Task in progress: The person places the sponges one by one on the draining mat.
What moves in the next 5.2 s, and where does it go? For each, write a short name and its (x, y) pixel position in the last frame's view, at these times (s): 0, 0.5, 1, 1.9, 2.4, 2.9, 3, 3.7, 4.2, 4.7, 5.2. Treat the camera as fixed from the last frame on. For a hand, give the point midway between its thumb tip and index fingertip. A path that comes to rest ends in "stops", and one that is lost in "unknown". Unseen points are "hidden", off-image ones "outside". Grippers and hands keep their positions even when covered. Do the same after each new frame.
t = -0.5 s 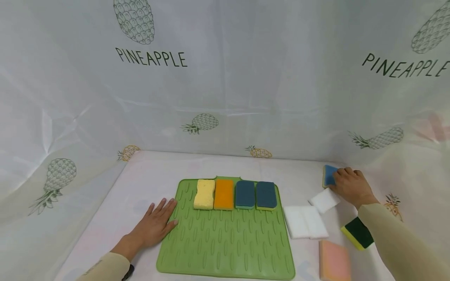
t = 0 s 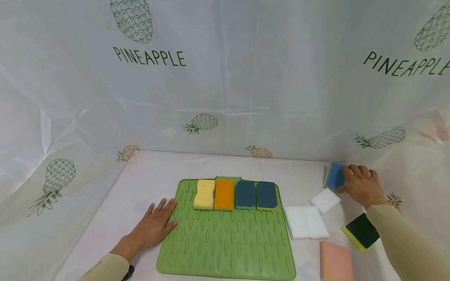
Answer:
light blue scouring sponge: (335, 176) (335, 177) (333, 175) (331, 164) (292, 163) (248, 169) (234, 171) (183, 186) (182, 192) (183, 193) (186, 193)
right hand: (348, 183) (348, 181) (346, 179) (343, 169) (303, 167) (256, 173) (242, 175) (187, 187) (186, 193) stops

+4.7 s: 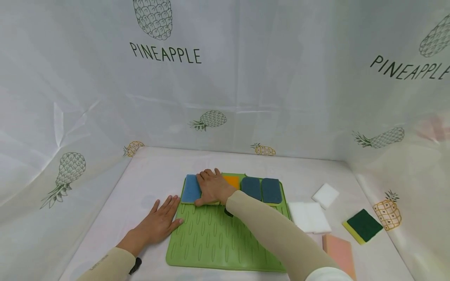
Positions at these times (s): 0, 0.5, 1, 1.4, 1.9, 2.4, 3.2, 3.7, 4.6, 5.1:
white sponge: (300, 216) (300, 216) (300, 216) (300, 216) (300, 216) (300, 216) (300, 216) (305, 219) (284, 218) (278, 221)
right hand: (195, 190) (193, 188) (239, 176) (300, 181) (334, 187) (334, 195) (310, 215) (310, 218) (288, 220) (282, 222)

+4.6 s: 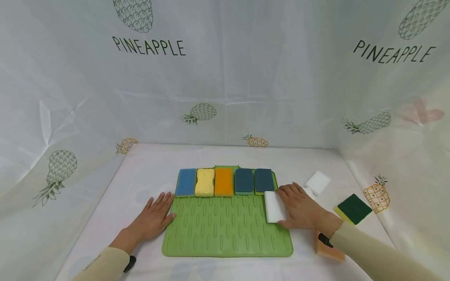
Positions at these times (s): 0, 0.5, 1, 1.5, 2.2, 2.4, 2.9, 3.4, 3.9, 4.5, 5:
white sponge: (309, 201) (309, 201) (309, 201) (309, 201) (309, 201) (308, 202) (310, 202) (309, 203) (308, 201) (292, 190) (268, 192)
right hand: (280, 209) (274, 211) (274, 211) (296, 196) (316, 198) (319, 201) (318, 203) (316, 203) (315, 203) (297, 193) (274, 194)

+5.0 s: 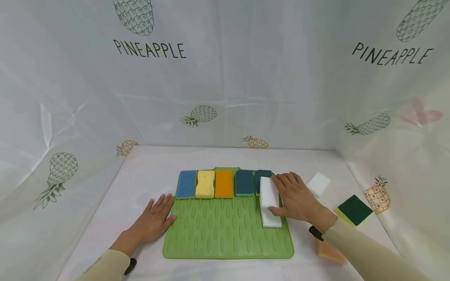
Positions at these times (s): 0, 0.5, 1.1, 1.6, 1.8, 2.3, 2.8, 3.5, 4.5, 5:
white sponge: (269, 193) (262, 201) (247, 217) stops
right hand: (275, 195) (266, 204) (249, 220) (249, 220) (248, 220) (260, 209) (264, 210) (267, 210) (327, 184) (327, 185)

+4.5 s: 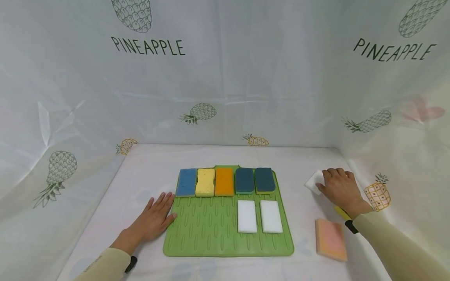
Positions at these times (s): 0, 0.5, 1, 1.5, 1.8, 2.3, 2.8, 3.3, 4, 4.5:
white sponge: (316, 182) (316, 181) (316, 181) (314, 179) (302, 175) (260, 177) (222, 208) (223, 216) stops
right hand: (327, 182) (328, 183) (327, 183) (324, 184) (311, 179) (267, 180) (226, 212) (225, 219) (226, 220) (234, 213)

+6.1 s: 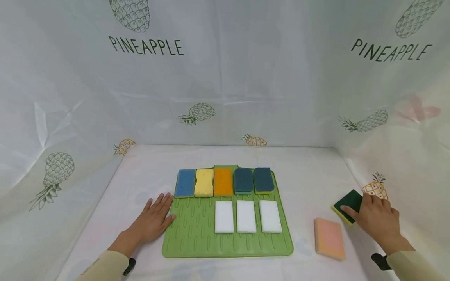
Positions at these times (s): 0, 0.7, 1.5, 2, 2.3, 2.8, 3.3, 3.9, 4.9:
dark green and yellow sponge: (348, 205) (343, 198) (278, 174) (233, 183) (211, 200) (196, 216) (197, 218) (199, 218) (203, 218)
right hand: (361, 208) (351, 210) (284, 177) (235, 186) (212, 203) (197, 219) (198, 223) (200, 222) (206, 220)

